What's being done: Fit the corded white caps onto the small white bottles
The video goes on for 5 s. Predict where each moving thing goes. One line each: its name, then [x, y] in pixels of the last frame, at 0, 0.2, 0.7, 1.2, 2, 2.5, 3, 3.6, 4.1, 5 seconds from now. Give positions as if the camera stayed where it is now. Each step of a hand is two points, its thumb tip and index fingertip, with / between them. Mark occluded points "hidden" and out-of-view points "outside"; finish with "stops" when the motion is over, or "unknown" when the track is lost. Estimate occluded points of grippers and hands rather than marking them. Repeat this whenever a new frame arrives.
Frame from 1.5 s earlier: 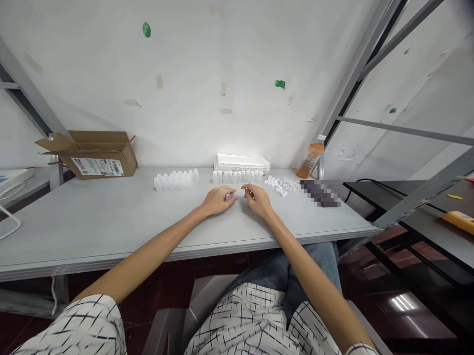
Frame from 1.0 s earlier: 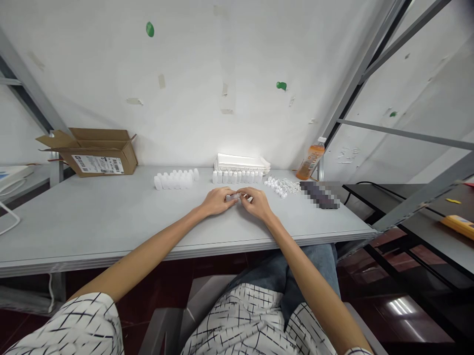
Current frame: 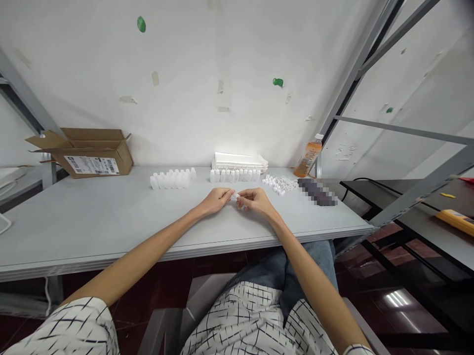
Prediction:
small white bottle: [233, 197] [233, 197] [233, 193] [231, 197] [232, 196] [234, 196] [233, 194] [233, 197] [231, 190] [229, 187]
small white nozzle insert: [238, 196] [237, 196] [239, 191] [237, 195] [238, 195] [239, 195] [239, 192] [238, 195] [235, 189] [233, 185]
left hand: [235, 190]/[228, 202] [237, 191]/[236, 201] [239, 195]/[241, 192] [239, 197]/[240, 197] [235, 197]/[241, 196] [232, 197]/[241, 198] [237, 195]/[240, 192] [237, 198]/[239, 194] [238, 187]/[236, 187] [237, 187]/[232, 188]
right hand: [236, 198]/[234, 199] [237, 196]/[235, 197] [239, 193]/[240, 193] [238, 196]/[239, 196] [240, 195]/[242, 194] [242, 197]/[242, 194] [241, 194]/[239, 191] [239, 194]/[238, 195] [239, 193]/[237, 196] [265, 183]/[262, 184]

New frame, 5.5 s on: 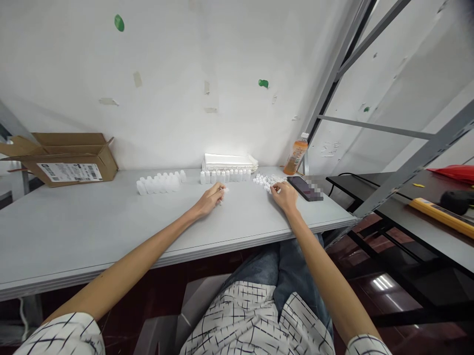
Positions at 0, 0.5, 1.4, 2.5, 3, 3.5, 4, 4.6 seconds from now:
small white cap: [272, 188] [260, 193] [227, 187] [223, 190] stops
right hand: [273, 187]/[273, 189] [260, 193]/[260, 195] [229, 187]/[225, 186] [222, 186]/[225, 193] [224, 182]/[228, 197] stops

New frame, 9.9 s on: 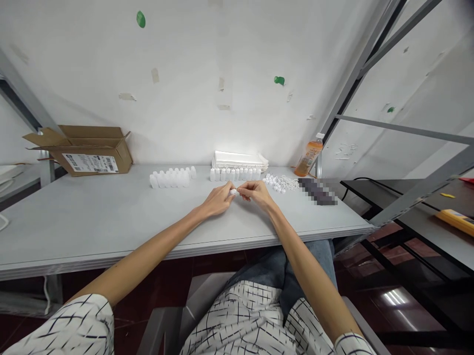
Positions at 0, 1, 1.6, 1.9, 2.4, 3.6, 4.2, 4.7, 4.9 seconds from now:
small white bottle: [230, 192] [219, 180] [207, 180] [207, 181] [210, 180] stops
small white cap: [234, 191] [223, 176] [209, 176] [208, 178] [211, 176] [212, 173] stops
left hand: [234, 195]/[235, 193] [225, 183]/[224, 177] [214, 180]/[208, 183] [215, 182]/[210, 185] [214, 181]/[210, 187] [217, 178]/[210, 186] [217, 179]/[209, 185] [208, 173]/[202, 173] [194, 165]/[196, 161]
right hand: [237, 190]/[239, 193] [244, 185]/[243, 181] [245, 193]/[242, 196] stops

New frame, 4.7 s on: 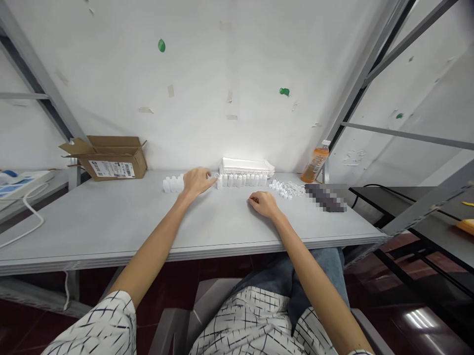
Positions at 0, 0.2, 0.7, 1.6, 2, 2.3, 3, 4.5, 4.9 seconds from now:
small white bottle: [202, 178] [202, 178] [202, 178] [213, 177] [232, 192] [234, 194] [234, 197] [241, 195] [241, 196]
small white nozzle insert: hidden hidden hidden hidden hidden [299, 192] [305, 187] [247, 193] [247, 193]
left hand: [216, 179]/[211, 178] [203, 171]/[205, 167] [203, 176]/[205, 177] [220, 170]/[221, 174] [239, 191]/[238, 190] [241, 197]/[238, 195] [243, 199]/[236, 200] [245, 197]/[247, 197] [245, 199]/[248, 195]
right hand: [252, 200]/[250, 203] [251, 200]/[249, 203] [251, 200]/[249, 203] [277, 183]/[276, 183] [301, 191]/[300, 187] [298, 194]/[300, 190] [306, 187]/[304, 185] [248, 190]/[246, 195] [247, 191]/[247, 195]

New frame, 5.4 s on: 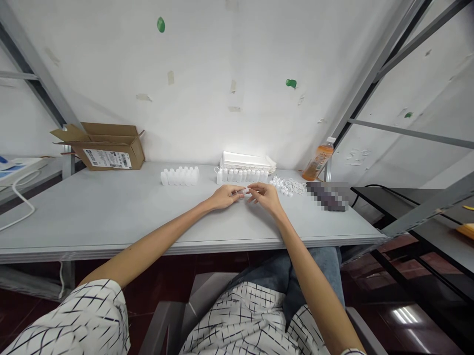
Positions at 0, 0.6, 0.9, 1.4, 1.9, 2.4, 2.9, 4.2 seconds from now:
left hand: [244, 195]/[247, 189] [245, 192]/[249, 185] [245, 191]/[247, 186] [241, 188]/[246, 189] [239, 187]/[244, 190] [240, 188]/[243, 192] [242, 188]/[244, 192] [244, 186]/[244, 194]

